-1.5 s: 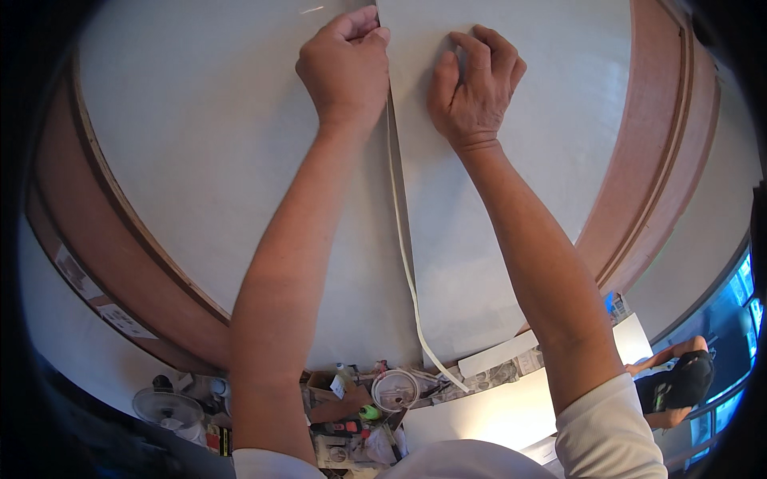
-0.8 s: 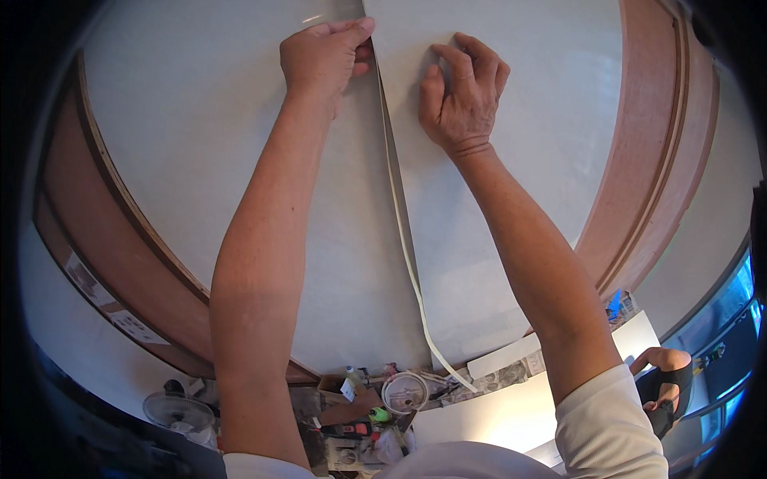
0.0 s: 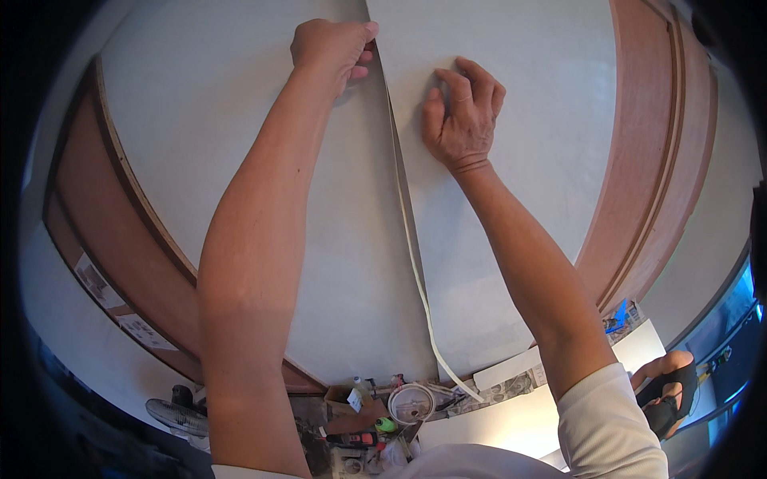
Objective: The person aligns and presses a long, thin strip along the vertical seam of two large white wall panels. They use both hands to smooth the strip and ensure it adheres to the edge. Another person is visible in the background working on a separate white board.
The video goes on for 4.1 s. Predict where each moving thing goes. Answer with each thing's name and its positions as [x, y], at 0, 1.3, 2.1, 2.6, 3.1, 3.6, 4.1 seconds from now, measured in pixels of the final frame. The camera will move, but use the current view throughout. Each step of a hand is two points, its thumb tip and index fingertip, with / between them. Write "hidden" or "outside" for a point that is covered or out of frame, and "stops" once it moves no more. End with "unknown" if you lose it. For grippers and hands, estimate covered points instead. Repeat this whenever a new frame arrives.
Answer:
left hand: [375, 30]/[367, 36] [391, 85]/[387, 86] [388, 73]/[381, 84] [391, 109]/[380, 100] [390, 108]/[382, 103] [396, 117]/[389, 104] [394, 127]/[388, 120]

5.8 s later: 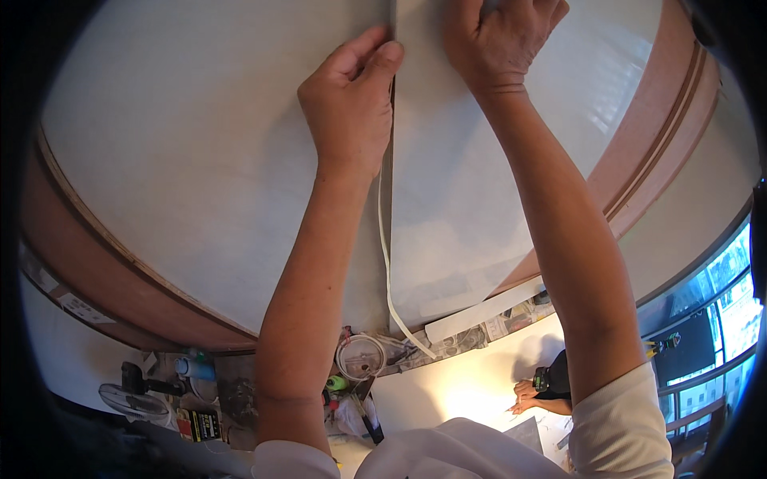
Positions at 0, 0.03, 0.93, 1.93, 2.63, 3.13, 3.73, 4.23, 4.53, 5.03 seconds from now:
long thin white edging strip: [380, 192] [379, 193] [378, 202] [369, 180] [369, 180] [369, 180] [395, 74] [396, 61] [397, 58] [400, 50]
left hand: [401, 44]/[384, 33] [401, 46]/[381, 34] [400, 63]/[381, 54] [381, 57]/[352, 9] [218, 41]/[196, 20] [384, 130]/[372, 109] [386, 113]/[377, 95] [383, 106]/[374, 92] [386, 105]/[375, 90] [388, 104]/[380, 87]
right hand: outside outside outside outside [463, 18]/outside [473, 69]/[503, 29] [476, 75]/[508, 32] [482, 77]/[517, 34] stops

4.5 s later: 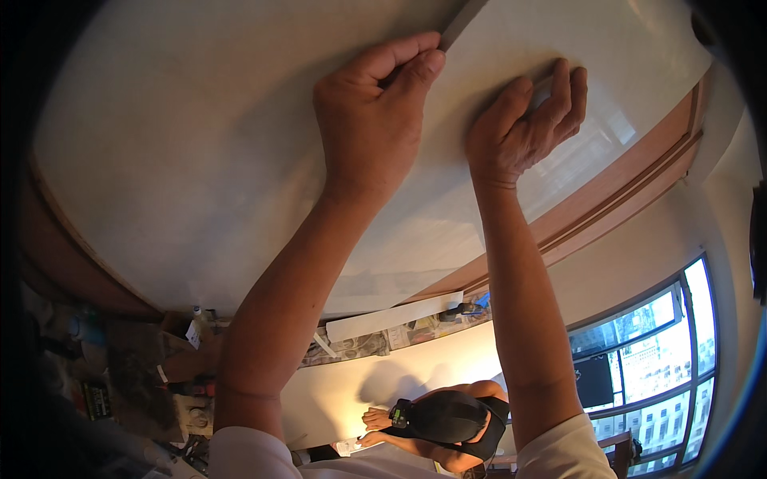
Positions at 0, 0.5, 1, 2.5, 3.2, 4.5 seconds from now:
long thin white edging strip: [458, 28] [467, 23] [468, 21] [443, 44] [334, 221] [338, 240]
left hand: [444, 56]/[430, 40] [445, 56]/[439, 41] [428, 79]/[450, 49] [424, 75]/[412, 65] [424, 75]/[411, 72] [402, 106]/[389, 84]

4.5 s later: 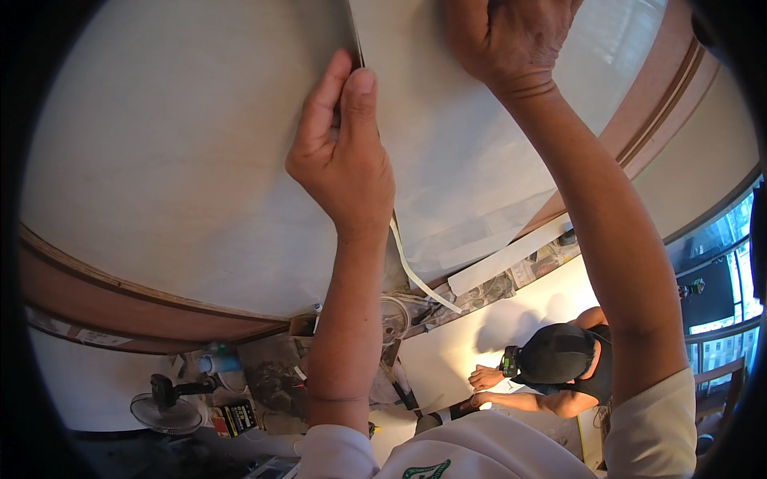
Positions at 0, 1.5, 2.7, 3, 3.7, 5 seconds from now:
long thin white edging strip: [393, 225] [375, 169] [398, 212] [399, 221] [405, 260] [340, 153]
left hand: [366, 73]/[345, 57] [369, 43]/[357, 43] [385, 114]/[360, 91] [376, 116]/[362, 90] [381, 96]/[365, 76] unknown

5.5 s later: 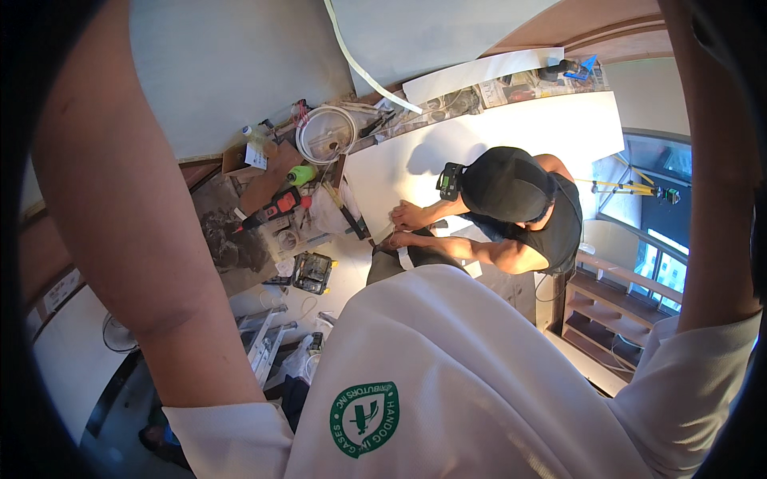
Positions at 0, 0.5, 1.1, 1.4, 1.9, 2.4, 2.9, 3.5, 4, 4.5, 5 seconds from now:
long thin white edging strip: [337, 29] outside outside outside outside outside outside hidden hidden hidden hidden

